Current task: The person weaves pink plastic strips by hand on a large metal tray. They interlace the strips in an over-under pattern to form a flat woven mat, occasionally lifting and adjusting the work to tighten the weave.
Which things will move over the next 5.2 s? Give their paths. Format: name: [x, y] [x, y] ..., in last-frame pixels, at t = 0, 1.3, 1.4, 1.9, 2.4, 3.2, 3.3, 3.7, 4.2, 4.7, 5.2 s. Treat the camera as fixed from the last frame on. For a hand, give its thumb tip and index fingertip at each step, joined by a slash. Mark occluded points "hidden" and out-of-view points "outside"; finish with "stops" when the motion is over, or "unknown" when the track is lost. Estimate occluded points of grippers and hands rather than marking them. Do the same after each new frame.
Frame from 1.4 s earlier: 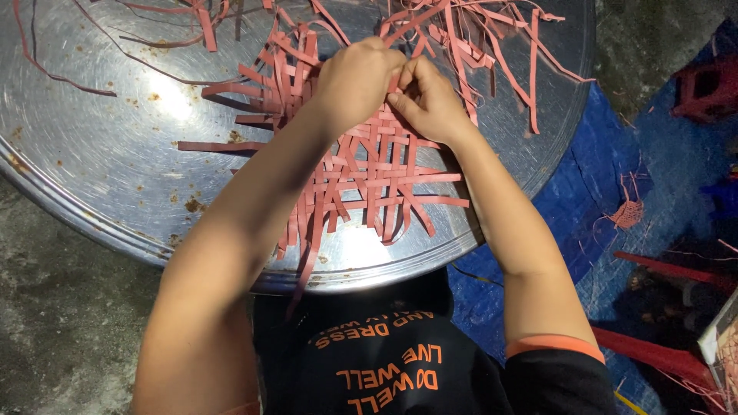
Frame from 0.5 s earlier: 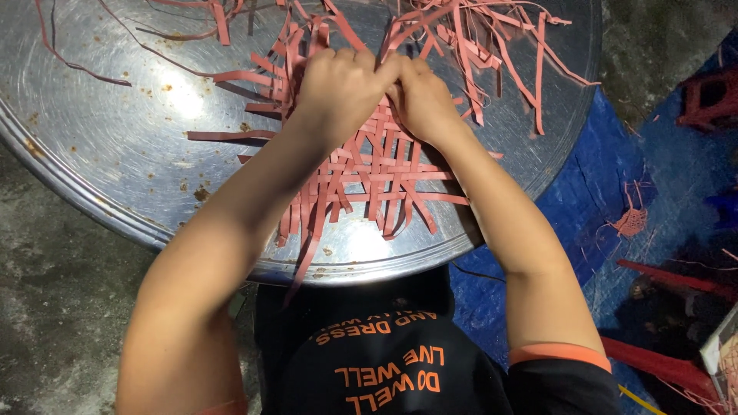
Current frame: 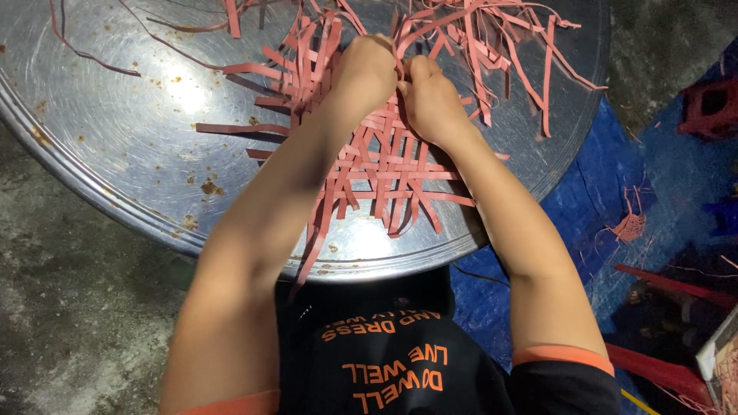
left hand: [371, 73]/[385, 77] [367, 48]/[372, 55] [372, 59]/[377, 64] [366, 85]/[368, 70] [379, 45]/[380, 59] [382, 44]/[391, 43] [390, 37]/[388, 49] [386, 32]/[386, 31] [358, 54]/[363, 61] [379, 72]/[383, 91] [371, 81]/[374, 78]
right hand: [402, 82]/[410, 77] [403, 86]/[407, 83] [401, 87]/[406, 83] [396, 85]/[406, 80] [396, 85]/[405, 81] [396, 90]/[405, 83] [396, 91]/[405, 82] [393, 90]/[402, 81] [397, 84]/[405, 80] [399, 92]/[399, 78] [392, 88]/[395, 75]

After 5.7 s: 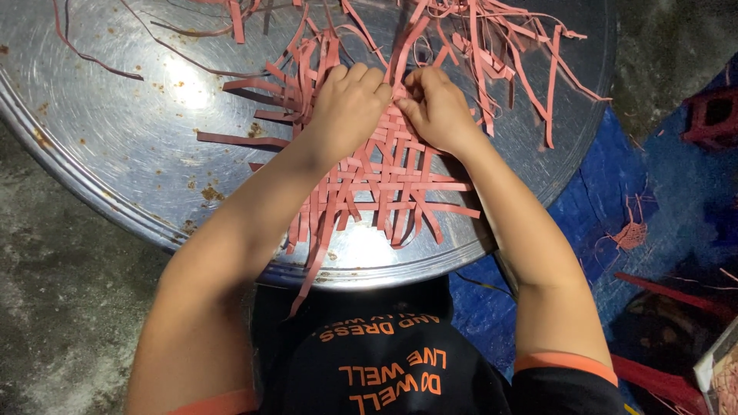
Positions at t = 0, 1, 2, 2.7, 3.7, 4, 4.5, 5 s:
left hand: [368, 94]/[375, 99] [372, 94]/[372, 99] [317, 100]/[332, 101] [326, 87]/[320, 65] [334, 65]/[332, 70] [337, 62]/[336, 57] [338, 67]/[331, 79] [337, 73]/[329, 62]
right hand: [403, 102]/[411, 86] [392, 105]/[392, 94] [369, 82]/[365, 56] [362, 80]/[361, 74] [355, 78]/[354, 78] [354, 73]/[358, 82] [362, 76]/[364, 79] [364, 71]/[366, 77]

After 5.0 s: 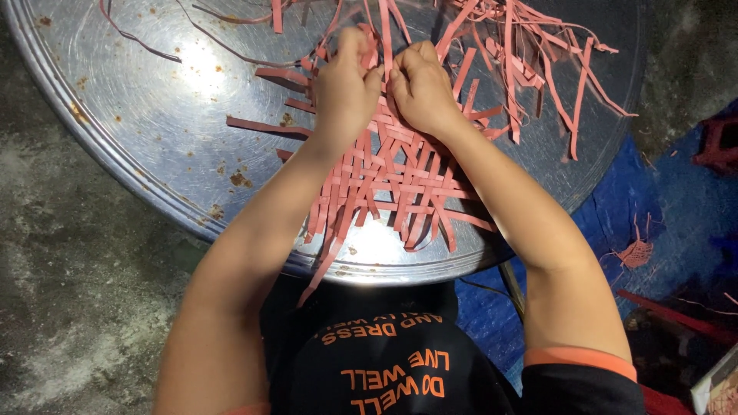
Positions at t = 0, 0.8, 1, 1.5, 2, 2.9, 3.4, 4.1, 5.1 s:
left hand: [372, 71]/[366, 60] [378, 71]/[389, 77] [380, 73]/[393, 60] [376, 83]/[378, 76] [362, 60]/[365, 71] [357, 76]/[365, 47] [354, 77]/[368, 58] stops
right hand: [398, 71]/[400, 77] [408, 70]/[402, 55] [409, 75]/[399, 59] [394, 63]/[401, 74] [396, 72]/[398, 61] [381, 81]/[387, 70] [392, 68]/[387, 54] [389, 32]/[380, 32] [379, 81]/[383, 70]

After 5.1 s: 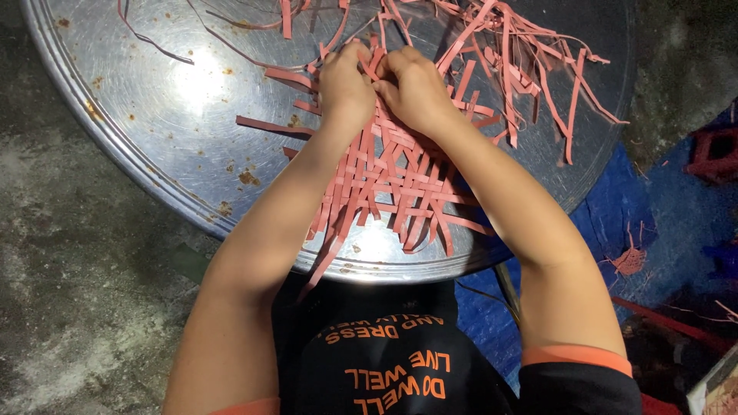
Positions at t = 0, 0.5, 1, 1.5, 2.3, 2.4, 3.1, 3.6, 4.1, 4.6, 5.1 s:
left hand: [356, 81]/[368, 61] [361, 74]/[363, 73] [352, 79]/[356, 60] [355, 79]/[372, 47] [364, 58]/[361, 64] [365, 57]/[363, 65] [366, 62]/[367, 51] [398, 105]/[391, 72] [401, 108]/[393, 77] [406, 109]/[405, 76] [300, 156]/[286, 168]
right hand: [380, 85]/[383, 75] [381, 80]/[387, 75] [385, 76]/[386, 69] [382, 79]/[390, 75] [384, 73]/[392, 73] [383, 74]/[392, 72] [393, 77]/[389, 75] [415, 105]/[423, 81] [413, 114]/[423, 90] [419, 112]/[424, 84] [493, 141]/[493, 147]

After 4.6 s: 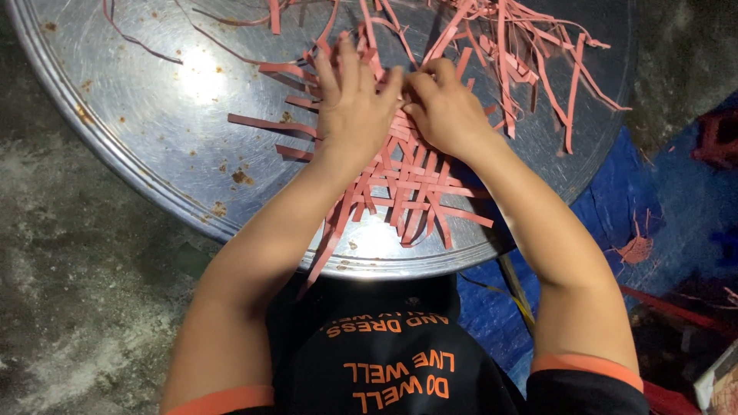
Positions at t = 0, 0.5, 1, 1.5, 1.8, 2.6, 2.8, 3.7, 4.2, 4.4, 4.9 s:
left hand: [394, 102]/[392, 68] [287, 153]/[275, 166] [334, 165]/[325, 173] [332, 162]/[316, 169] [343, 95]/[319, 81] outside unknown
right hand: [408, 105]/[412, 75] [483, 131]/[484, 138] [467, 140]/[480, 132] [477, 146]/[486, 140] [475, 146]/[485, 145] [474, 150]/[484, 147] [476, 152]/[486, 151] [512, 94]/[524, 112] [450, 9]/[460, 11] [446, 11]/[446, 2] [519, 34]/[530, 32]

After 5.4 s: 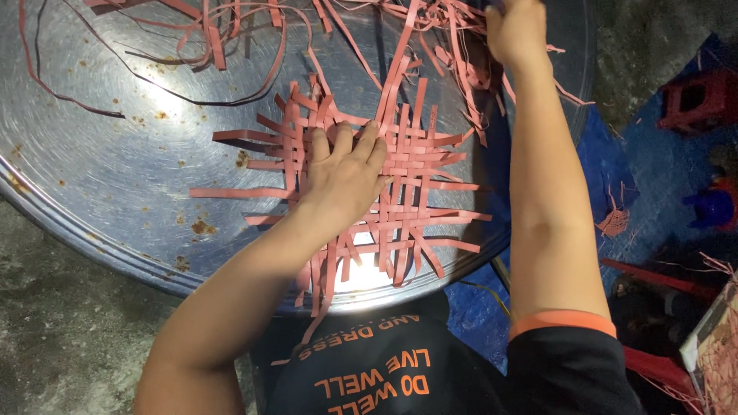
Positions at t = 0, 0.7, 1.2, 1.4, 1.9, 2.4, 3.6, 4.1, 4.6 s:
pink plastic strip: hidden [519, 42] [522, 34] [524, 30] [530, 16] [384, 136] [481, 86] [418, 160] [354, 148]
left hand: [388, 178]/[379, 139] [388, 183]/[380, 141] [390, 182]/[382, 145] [392, 181]/[383, 145] [405, 171]/[401, 149] [379, 128]/[387, 141] [385, 168]/[388, 160] [378, 214]/[373, 153] [387, 156]/[376, 119]
right hand: [492, 6]/[491, 5] [479, 15]/[474, 3] unknown

